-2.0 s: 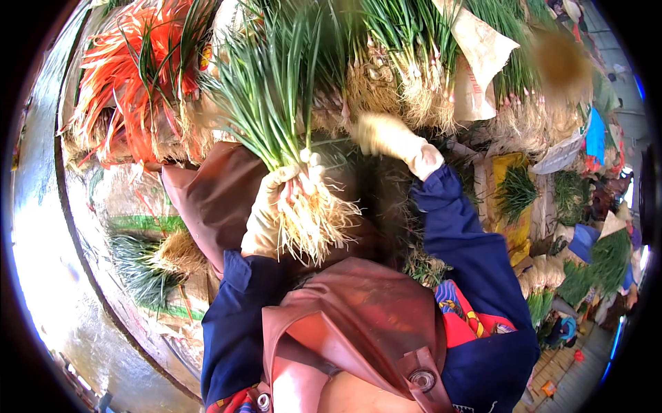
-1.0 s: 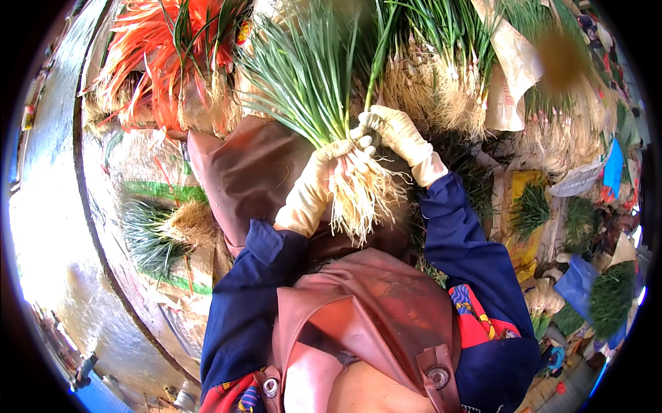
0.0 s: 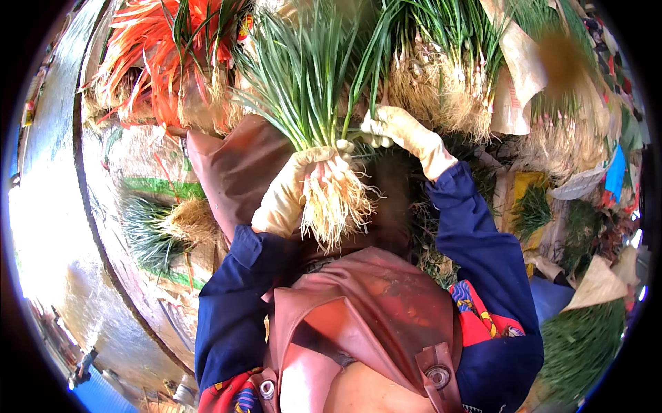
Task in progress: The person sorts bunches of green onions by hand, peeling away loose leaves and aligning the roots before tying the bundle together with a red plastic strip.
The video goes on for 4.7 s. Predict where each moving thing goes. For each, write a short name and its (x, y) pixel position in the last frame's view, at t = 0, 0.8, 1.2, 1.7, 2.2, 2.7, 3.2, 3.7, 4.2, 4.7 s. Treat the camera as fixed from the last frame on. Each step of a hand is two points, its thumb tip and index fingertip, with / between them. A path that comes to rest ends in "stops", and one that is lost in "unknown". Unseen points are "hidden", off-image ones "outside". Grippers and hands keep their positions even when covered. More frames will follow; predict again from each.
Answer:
bunch of green onions: (316, 129) (324, 128) (321, 128) (326, 116) (226, 184) (109, 264) (127, 253) (160, 229) (167, 230) (169, 221)
left hand: (330, 154)/(345, 147) (327, 150)/(353, 139) (329, 151)/(349, 140) (341, 138)/(363, 133) (288, 177)/(300, 188) (120, 247)/(129, 245) (135, 249)/(137, 244) (176, 232)/(175, 231) (187, 232)/(187, 240) (182, 225)/(198, 225)
right hand: (367, 117)/(363, 122) (360, 130)/(349, 133) (352, 120)/(350, 125) (381, 121)/(380, 101) (275, 206)/(262, 171) (119, 252)/(125, 251) (130, 250)/(137, 247) (171, 224)/(167, 225) (177, 222)/(170, 216) (176, 228)/(171, 216)

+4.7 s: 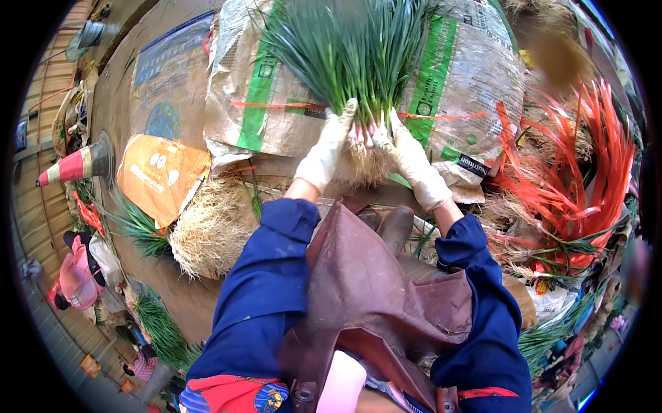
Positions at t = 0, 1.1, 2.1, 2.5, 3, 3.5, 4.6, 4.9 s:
bunch of green onions: (364, 83) (349, 85) (367, 62) (375, 82) (363, 79) (372, 70) (382, 76) (385, 75)
red plastic strip: (308, 105) (305, 108) (345, 89) (341, 107) (326, 105) (330, 87) (340, 128) (341, 133)
left hand: (355, 105)/(340, 108) (268, 107)/(276, 103) (369, 134)/(314, 81) (356, 146)/(307, 97) (313, 115)/(312, 90) (324, 75)/(339, 74) (317, 112)/(325, 118) (339, 121)/(332, 127)
right hand: (373, 133)/(384, 109) (455, 85)/(439, 78) (356, 75)/(350, 104) (369, 94)/(365, 116) (343, 103)/(342, 120) (343, 103)/(344, 115) (361, 91)/(352, 98) (339, 87)/(338, 90)

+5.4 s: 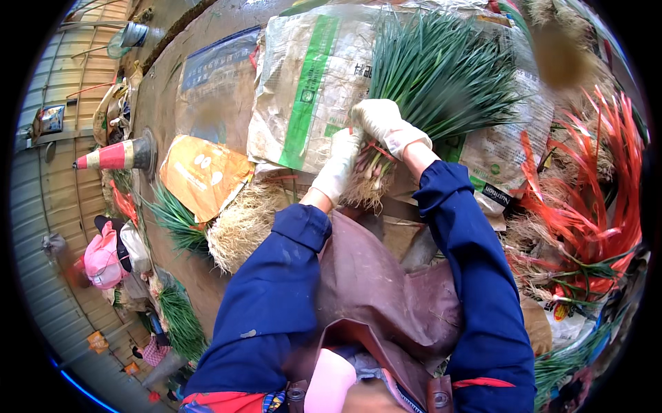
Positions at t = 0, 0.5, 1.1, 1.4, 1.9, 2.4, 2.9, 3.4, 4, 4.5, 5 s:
bunch of green onions: (416, 98) (415, 99) (382, 109) (406, 105) (418, 107) (405, 112) (402, 115) (384, 97) (387, 95) (393, 102) (401, 109)
red plastic strip: (379, 150) (379, 151) (346, 154) (350, 149) (357, 142) (367, 147) (372, 155) (347, 134) (351, 125) (354, 127) (357, 131)
left hand: (364, 138)/(368, 142) (365, 131)/(364, 137) (330, 126)/(334, 129) (363, 133)/(365, 126) (357, 144)/(342, 133) (375, 164)/(356, 142) (362, 167)/(371, 150) (333, 148)/(319, 137) (357, 128)/(347, 113) (353, 144)/(353, 137) (347, 139)/(357, 124)
right hand: (360, 122)/(356, 117) (369, 135)/(365, 129) (347, 194)/(346, 190) (338, 134)/(334, 136) (356, 146)/(355, 153) (362, 159)/(368, 161) (326, 118)/(333, 134) (333, 92)/(329, 108) (346, 82)/(339, 98) (351, 86)/(345, 103) (357, 85)/(352, 102)

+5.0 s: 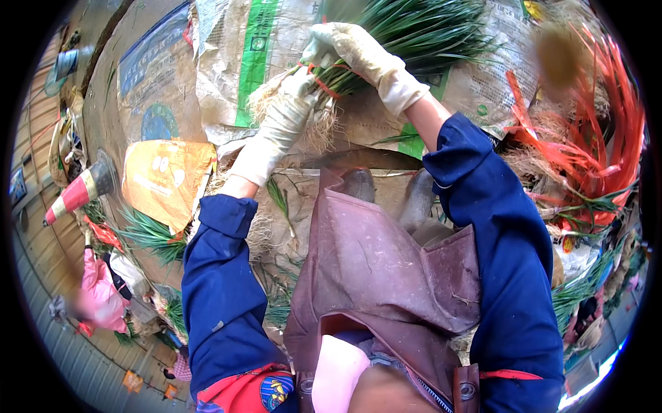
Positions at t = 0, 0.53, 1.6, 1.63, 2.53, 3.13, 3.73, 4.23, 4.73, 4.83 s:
bunch of green onions: (372, 50) (363, 50) (394, 58) (388, 52) (368, 43) (367, 47) (370, 35) (369, 36) (366, 42) (367, 42)
red plastic strip: (323, 85) (320, 87) (337, 105) (328, 89) (331, 76) (336, 86) (312, 59) (328, 61) (333, 66) (335, 67)
left hand: (312, 96)/(320, 76) (325, 116)/(322, 105) (334, 125)/(315, 101) (332, 122)/(315, 98) (336, 112)/(322, 79) (338, 95)/(326, 67) (332, 89)/(319, 65) (331, 84)/(322, 66) (330, 94)/(322, 78) (330, 94)/(324, 75)
right hand: (313, 31)/(311, 51) (296, 38)/(296, 59) (290, 78)/(279, 57) (280, 53)/(271, 38) (313, 123)/(334, 139) (348, 150)/(361, 155) (329, 79)/(333, 78) (346, 37)/(356, 48) (353, 44)/(359, 54) (356, 45)/(360, 54)

